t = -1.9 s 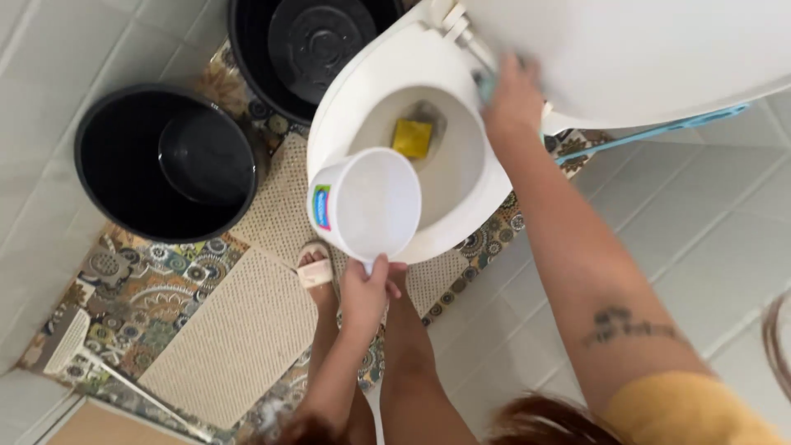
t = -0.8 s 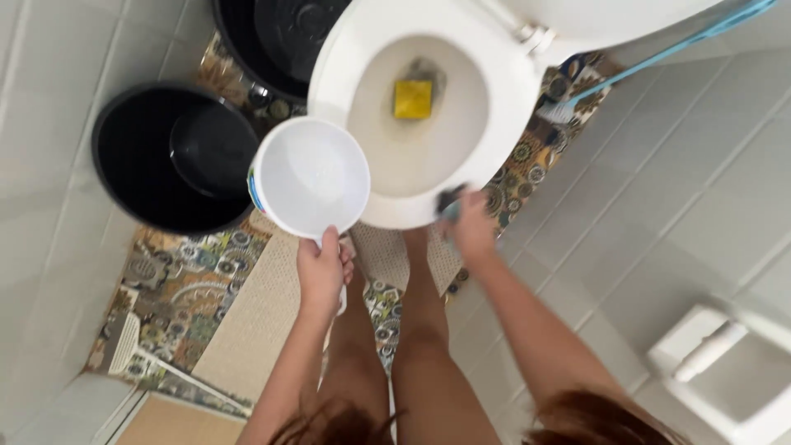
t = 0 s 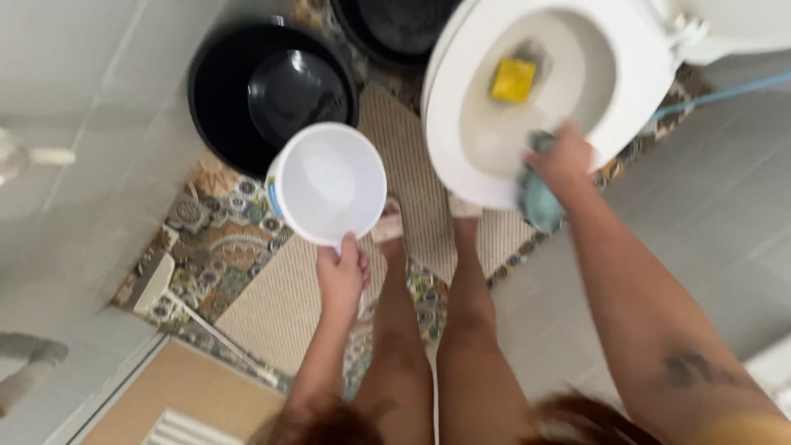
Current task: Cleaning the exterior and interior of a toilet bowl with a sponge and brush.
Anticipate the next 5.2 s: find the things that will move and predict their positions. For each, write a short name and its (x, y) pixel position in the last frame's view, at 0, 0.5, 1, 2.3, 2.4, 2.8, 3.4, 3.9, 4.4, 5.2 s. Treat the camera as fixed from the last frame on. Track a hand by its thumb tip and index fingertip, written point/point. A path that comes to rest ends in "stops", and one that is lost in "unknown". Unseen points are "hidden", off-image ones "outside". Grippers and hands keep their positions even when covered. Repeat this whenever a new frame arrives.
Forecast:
white plastic water dipper: (328, 184) (320, 184) (337, 191) (407, 211) (405, 211) (379, 210) (364, 214) (355, 215) (338, 215) (343, 191)
mint green scrub brush: (540, 183) (494, 198) (453, 212) (482, 272) (478, 266) (530, 203) (471, 205) (515, 212) (438, 160) (482, 16)
left hand: (349, 232)/(351, 233) (345, 237)/(346, 237) (355, 239)/(356, 242) (456, 253)/(443, 253) (448, 252)/(440, 252) (413, 249)/(405, 253) (392, 252)/(390, 256) (382, 256)/(381, 257) (367, 253)/(369, 260) (373, 233)/(373, 239)
right hand: (512, 156)/(538, 139) (476, 177)/(502, 158) (443, 193)/(466, 172) (465, 283)/(488, 254) (464, 280)/(493, 245) (513, 229)/(537, 191) (448, 218)/(481, 198) (489, 209)/(530, 189) (430, 183)/(446, 121) (479, 47)/outside

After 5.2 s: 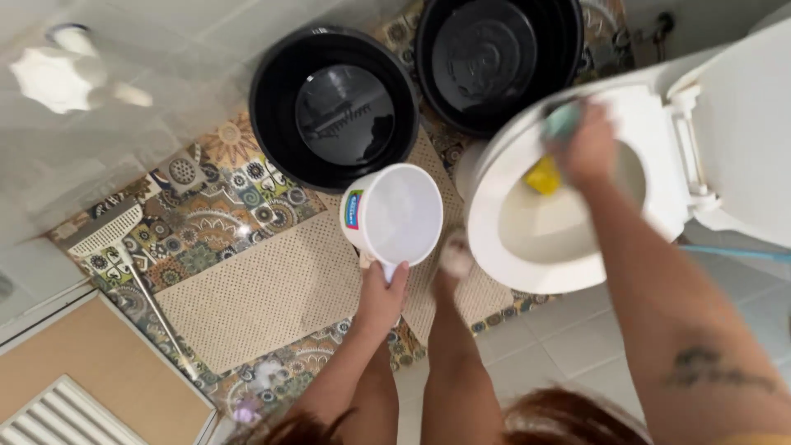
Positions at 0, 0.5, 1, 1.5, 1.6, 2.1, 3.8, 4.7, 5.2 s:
white plastic water dipper: (394, 216) (400, 211) (403, 207) (394, 214) (392, 209) (386, 211) (396, 165) (408, 180) (394, 190)
mint green scrub brush: (560, 127) (568, 136) (582, 135) (579, 136) (532, 144) (539, 265) (700, 165) (543, 96) (478, 135)
left hand: (407, 263)/(402, 268) (421, 259)/(411, 261) (427, 255)/(417, 263) (422, 259)/(415, 265) (422, 259)/(414, 267) (412, 265)/(405, 267) (408, 234)/(396, 233) (437, 226)/(428, 230) (423, 235)/(413, 242)
right hand: (547, 148)/(574, 107) (542, 141)/(576, 107) (562, 124)/(602, 94) (554, 127)/(577, 99) (511, 158)/(530, 126) (562, 246)/(559, 247) outside (520, 103)/(583, 56) (455, 133)/(466, 86)

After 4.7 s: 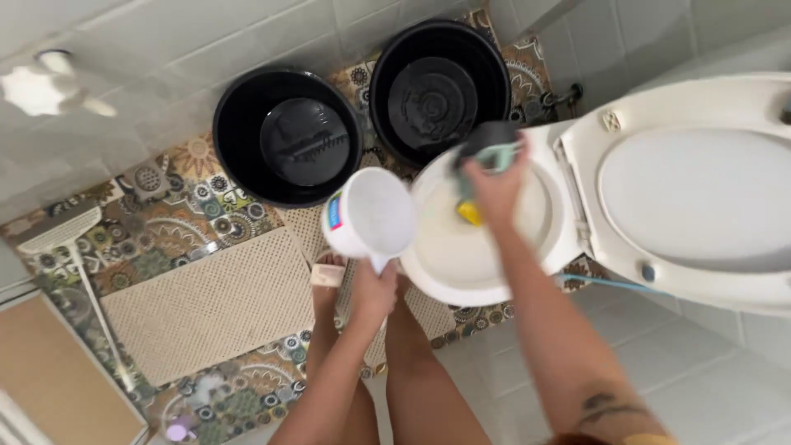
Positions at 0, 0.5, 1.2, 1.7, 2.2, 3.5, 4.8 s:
white plastic water dipper: (372, 215) (361, 222) (352, 215) (341, 217) (334, 233) (363, 233) (370, 227)
mint green scrub brush: (486, 156) (436, 179) (456, 144) (465, 141) (478, 139) (510, 144) (563, 220)
left hand: (395, 257)/(387, 259) (383, 263)/(374, 269) (372, 263)/(363, 257) (365, 263)/(352, 259) (355, 281)/(348, 279) (384, 284)/(374, 283) (380, 283)/(370, 284)
right hand: (467, 160)/(517, 128) (417, 175)/(428, 138) (458, 147)/(490, 101) (442, 139)/(470, 87) (395, 201)/(403, 165) (486, 128)/(521, 100) (537, 222)/(578, 204)

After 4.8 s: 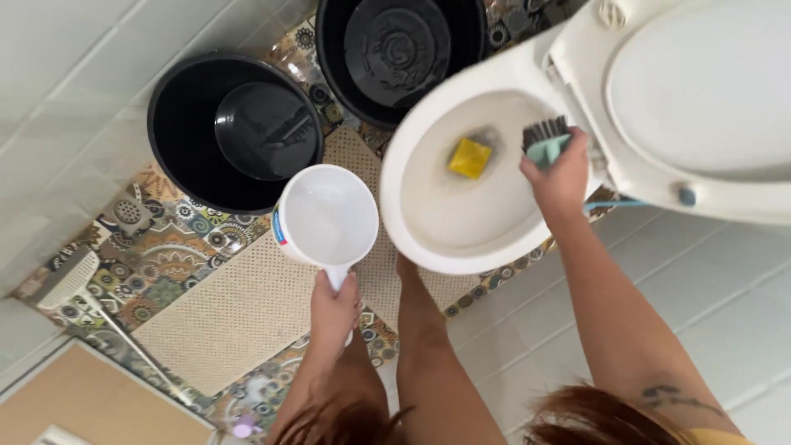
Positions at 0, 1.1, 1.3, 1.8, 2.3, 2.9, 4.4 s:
white plastic water dipper: (326, 216) (320, 239) (331, 243) (347, 219) (330, 220) (319, 225) (515, 221)
mint green scrub brush: (548, 146) (519, 237) (454, 247) (466, 271) (455, 303) (394, 290) (550, 185)
left hand: (353, 275)/(344, 278) (340, 298)/(328, 300) (348, 302)/(339, 299) (354, 271)/(348, 269) (334, 257)/(328, 253) (327, 259)/(325, 256) (492, 249)/(480, 248)
right hand: (519, 156)/(561, 122) (491, 246)/(517, 223) (450, 259)/(477, 235) (460, 267)/(498, 265) (450, 296)/(483, 307) (388, 280)/(421, 297) (535, 177)/(581, 162)

